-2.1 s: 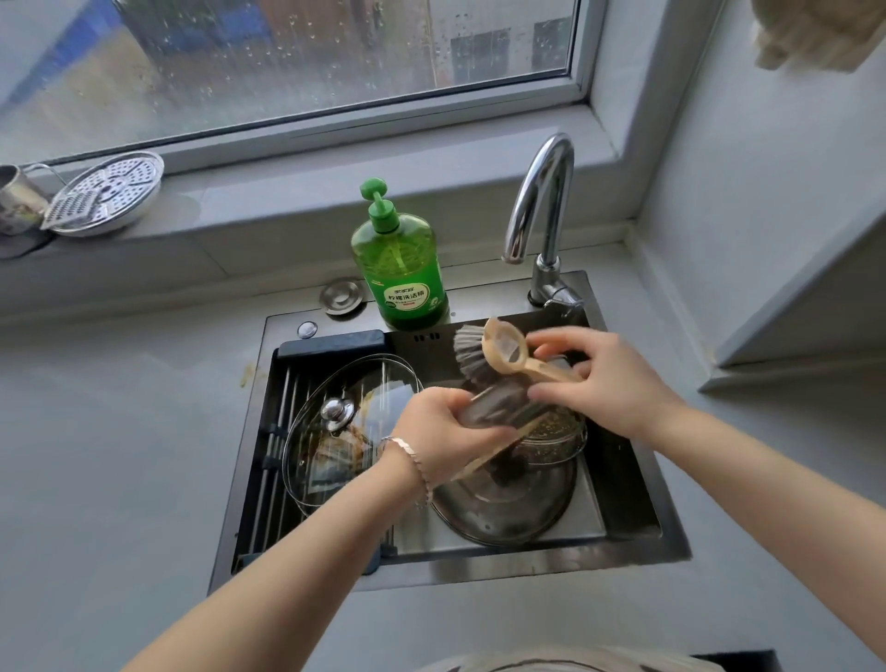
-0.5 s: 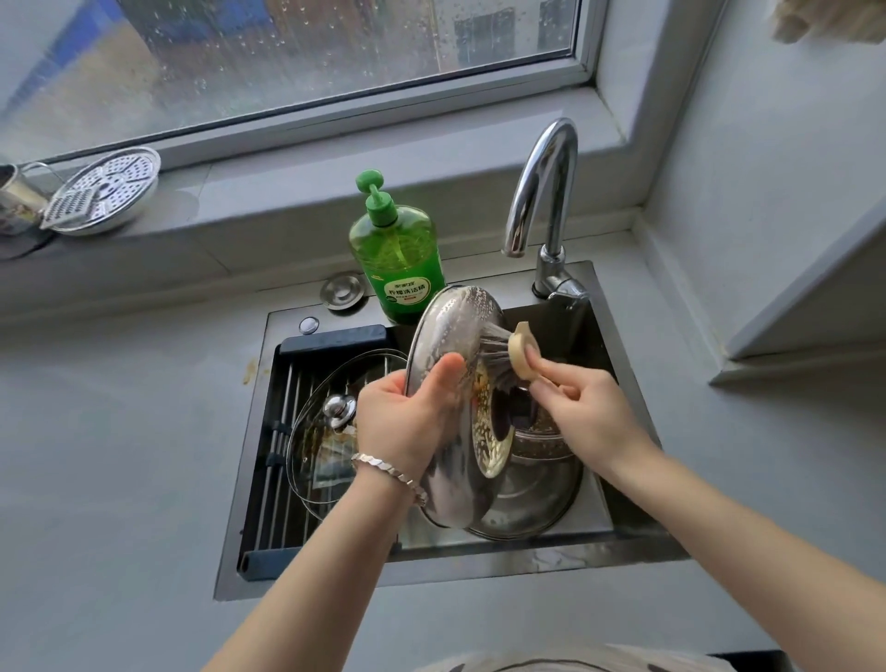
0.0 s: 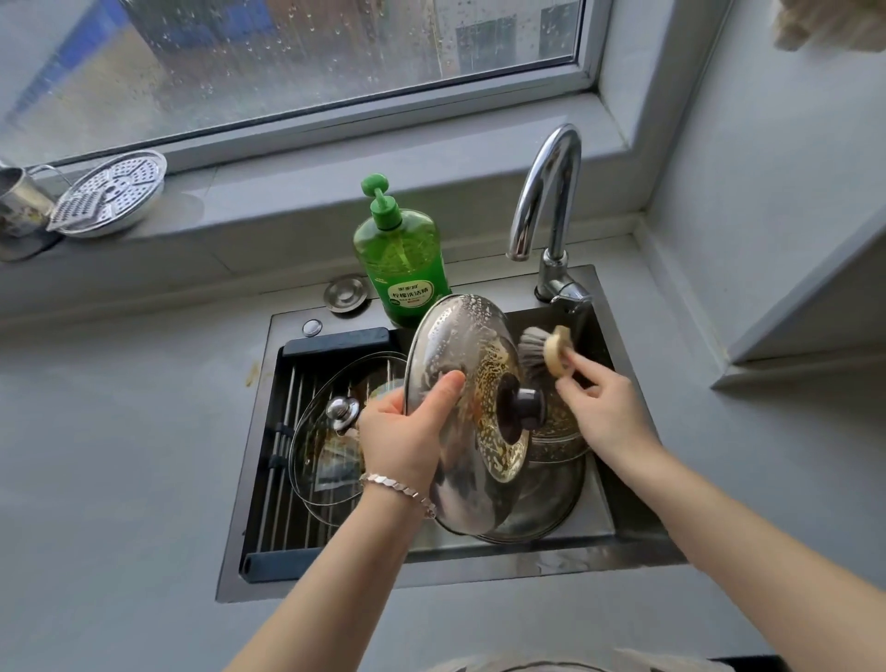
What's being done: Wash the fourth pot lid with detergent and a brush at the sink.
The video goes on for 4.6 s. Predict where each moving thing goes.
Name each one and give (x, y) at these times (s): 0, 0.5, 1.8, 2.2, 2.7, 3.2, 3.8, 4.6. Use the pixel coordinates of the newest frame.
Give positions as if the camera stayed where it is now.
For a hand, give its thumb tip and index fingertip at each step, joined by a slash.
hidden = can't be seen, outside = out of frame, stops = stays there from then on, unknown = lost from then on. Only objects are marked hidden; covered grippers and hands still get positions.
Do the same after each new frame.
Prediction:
steel pot lid with black knob: (475, 416) (480, 412) (470, 451) (471, 460) (477, 454) (466, 462) (460, 419) (474, 400)
beige long-handled dish brush: (552, 351) (552, 368) (467, 400) (462, 415) (506, 358) (511, 360) (508, 370) (554, 363)
left hand: (460, 376)/(454, 399) (497, 427)/(492, 440) (475, 460)/(469, 422) (485, 479)/(480, 453) (486, 488)/(479, 465) (469, 497)/(466, 474) (464, 460)/(455, 422) (496, 462)/(497, 440)
right hand: (556, 374)/(559, 339) (517, 380)/(548, 388) (488, 425)/(464, 387) (480, 435)/(448, 407) (520, 379)/(499, 343) (534, 375)/(511, 352) (532, 402)/(519, 361) (533, 364)/(548, 353)

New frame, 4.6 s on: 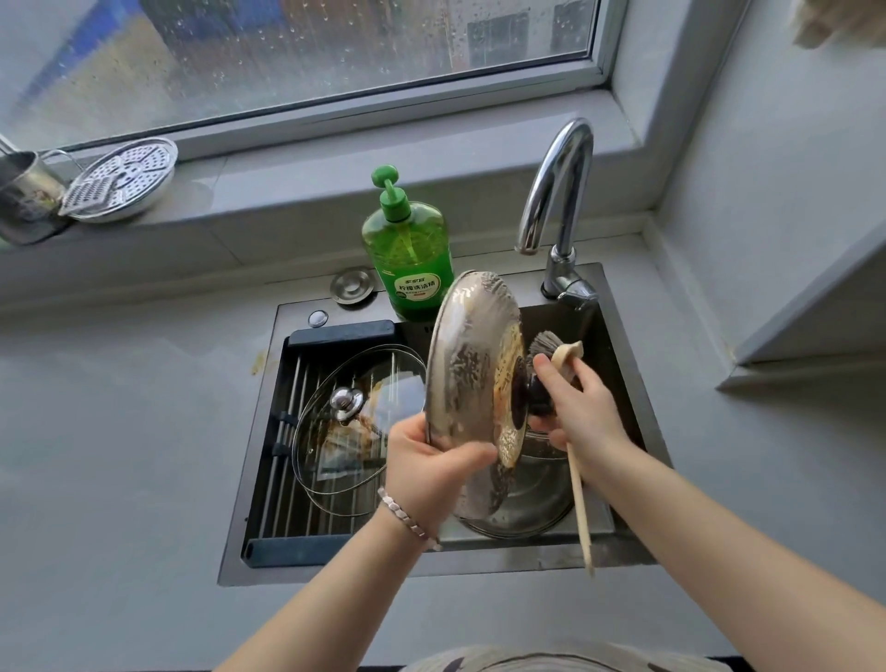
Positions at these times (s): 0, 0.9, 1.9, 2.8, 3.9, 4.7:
steel pot lid with black knob: (479, 392) (474, 426) (471, 446) (470, 445) (483, 399) (482, 435)
beige long-handled dish brush: (559, 359) (500, 402) (514, 349) (532, 338) (565, 337) (539, 346)
left hand: (499, 454)/(501, 432) (462, 413)/(457, 387) (483, 465)/(479, 447) (474, 467)/(466, 440) (495, 441)/(490, 408) (463, 462)/(465, 421)
right hand: (539, 358)/(554, 349) (520, 439)/(493, 403) (527, 364)/(501, 337) (555, 353)/(533, 330) (522, 366)/(570, 321) (554, 374)/(545, 332)

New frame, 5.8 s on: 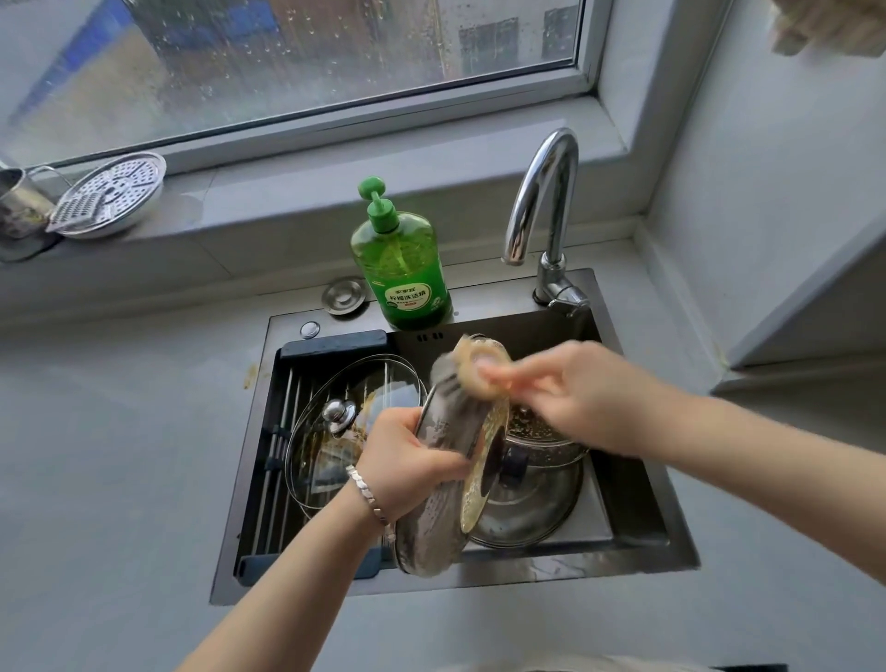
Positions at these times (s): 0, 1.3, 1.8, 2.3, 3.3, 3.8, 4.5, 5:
steel pot lid with black knob: (460, 446) (443, 416) (441, 409) (442, 414) (447, 431) (487, 409) (522, 411) (522, 430)
beige long-handled dish brush: (476, 369) (501, 396) (502, 388) (519, 403) (506, 405) (606, 349) (560, 352) (503, 323)
left hand: (472, 471)/(458, 450) (463, 424)/(463, 412) (462, 427)/(465, 424) (448, 418)/(433, 402) (457, 421)/(445, 409) (471, 353)/(456, 368) (514, 401)/(510, 407) (413, 284)/(423, 272)
right hand: (501, 377)/(464, 362) (514, 405)/(490, 385) (516, 388)/(503, 370) (524, 419)/(514, 399) (519, 427)/(509, 390) (613, 369)/(612, 337) (568, 371)/(561, 339) (511, 341)/(505, 311)

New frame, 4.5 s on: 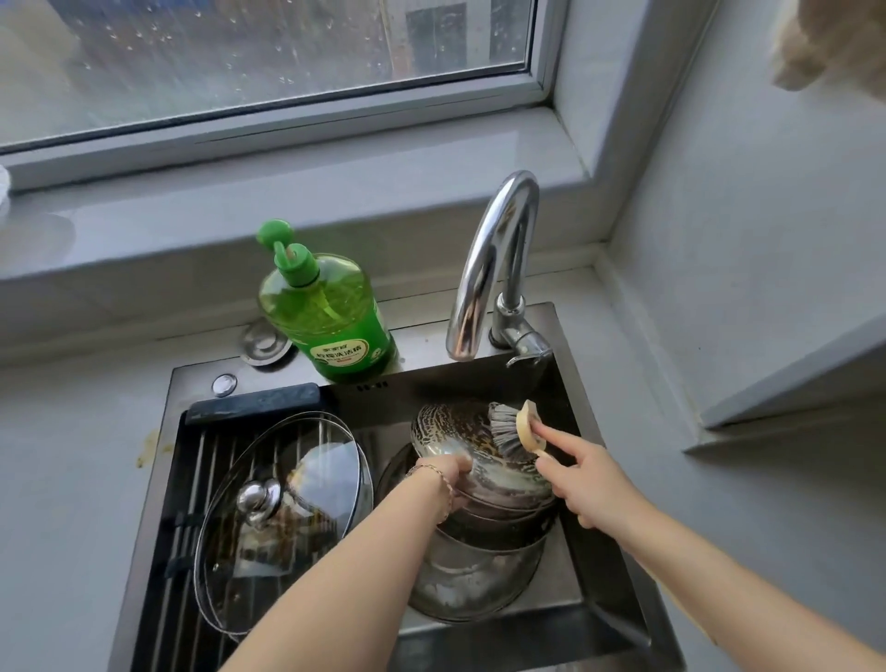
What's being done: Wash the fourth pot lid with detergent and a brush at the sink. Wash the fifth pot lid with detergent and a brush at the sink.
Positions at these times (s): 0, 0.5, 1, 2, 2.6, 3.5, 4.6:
steel pot lid with black knob: (482, 457) (483, 479) stops
glass pot lid with silver knob: (277, 515) (277, 515) (277, 515) (277, 515) (273, 520) (275, 583) (375, 570)
beige long-handled dish brush: (523, 427) (455, 406) (340, 327) (364, 399) (430, 488) (424, 531) (383, 615)
left hand: (472, 468)/(468, 472) (336, 363)/(351, 342) (297, 209)/(306, 226) (253, 410)/(229, 392) (189, 598)/(242, 586) (148, 553)/(158, 580) (254, 549)/(334, 538)
right hand: (534, 453)/(524, 410) (465, 433)/(457, 387) (350, 341)/(330, 347) (378, 410)/(360, 420) (450, 501)/(427, 495) (473, 578)/(428, 529) (370, 638)/(362, 538)

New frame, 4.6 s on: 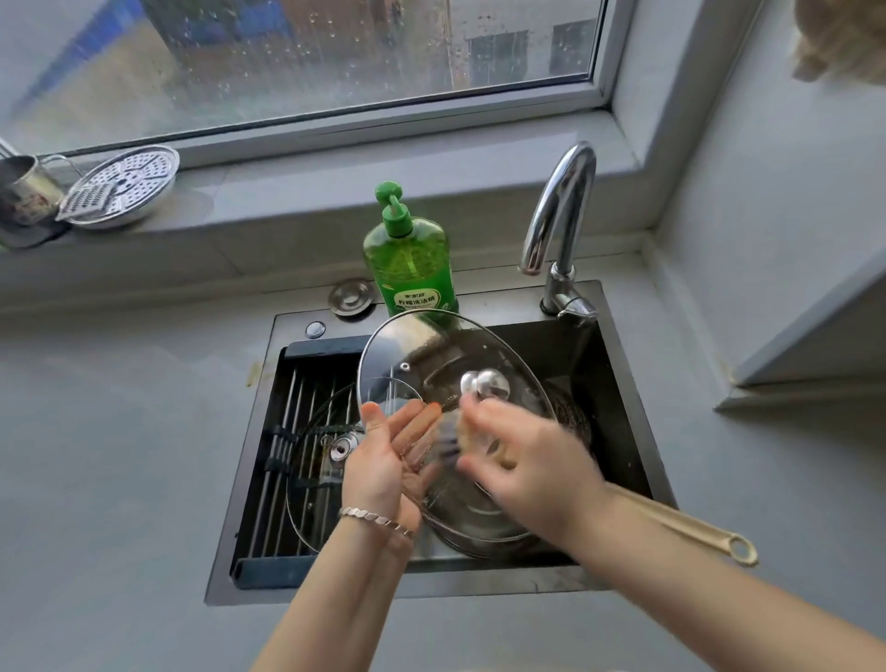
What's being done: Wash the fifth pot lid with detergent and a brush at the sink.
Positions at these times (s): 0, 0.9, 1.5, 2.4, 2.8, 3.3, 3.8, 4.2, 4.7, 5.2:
glass pot lid with silver knob: (454, 423) (427, 410) (406, 412) (425, 425) (454, 451) (468, 480) (476, 434) (475, 434) (457, 428) (473, 446)
beige long-handled dish brush: (464, 438) (507, 441) (494, 439) (522, 460) (572, 375) (509, 390) (541, 367) (484, 452) (529, 412) (510, 378)
left hand: (369, 398)/(423, 403) (331, 405)/(390, 404) (309, 412)/(366, 411) (323, 417)/(384, 421) (335, 407)/(393, 425) (392, 368)/(424, 404) (382, 384)/(440, 390) (380, 404)/(444, 409) (357, 396)/(426, 398) (392, 396)/(443, 409)
right hand: (455, 449)/(451, 388) (501, 454)/(504, 396) (487, 440)/(498, 392) (513, 479)/(515, 417) (539, 406)/(565, 374) (468, 425)/(483, 421) (486, 386)/(513, 377) (469, 455)/(470, 405) (522, 412)/(529, 378) (504, 388)/(512, 336)

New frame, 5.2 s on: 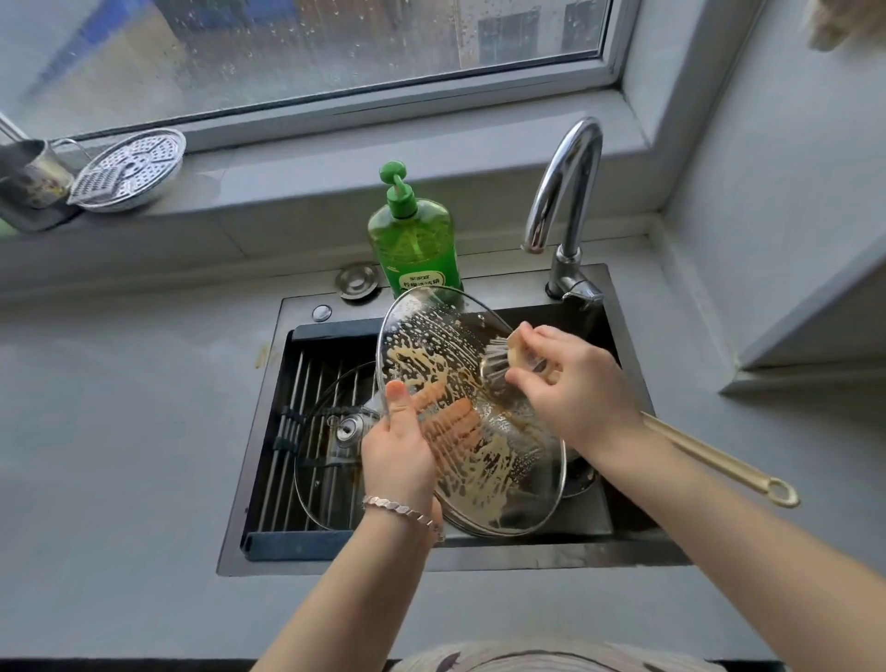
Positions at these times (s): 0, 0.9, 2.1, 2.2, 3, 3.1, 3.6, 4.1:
glass pot lid with silver knob: (471, 412) (481, 431) (415, 382) (417, 383) (451, 402) (457, 404) (458, 425) (492, 450)
beige long-handled dish brush: (512, 356) (531, 387) (511, 420) (466, 448) (573, 385) (533, 398) (566, 412) (547, 390)
left hand: (395, 372)/(446, 386) (430, 380)/(469, 399) (326, 352)/(377, 369) (328, 357)/(379, 370) (340, 356)/(402, 379) (351, 355)/(408, 382) (359, 371)/(412, 398) (413, 344)/(434, 388)
right hand: (506, 365)/(515, 314) (532, 371)/(533, 337) (506, 427)/(506, 387) (466, 476)/(459, 424) (568, 388)/(570, 354) (528, 414)/(527, 368) (560, 408)/(566, 376) (507, 439)/(516, 402)

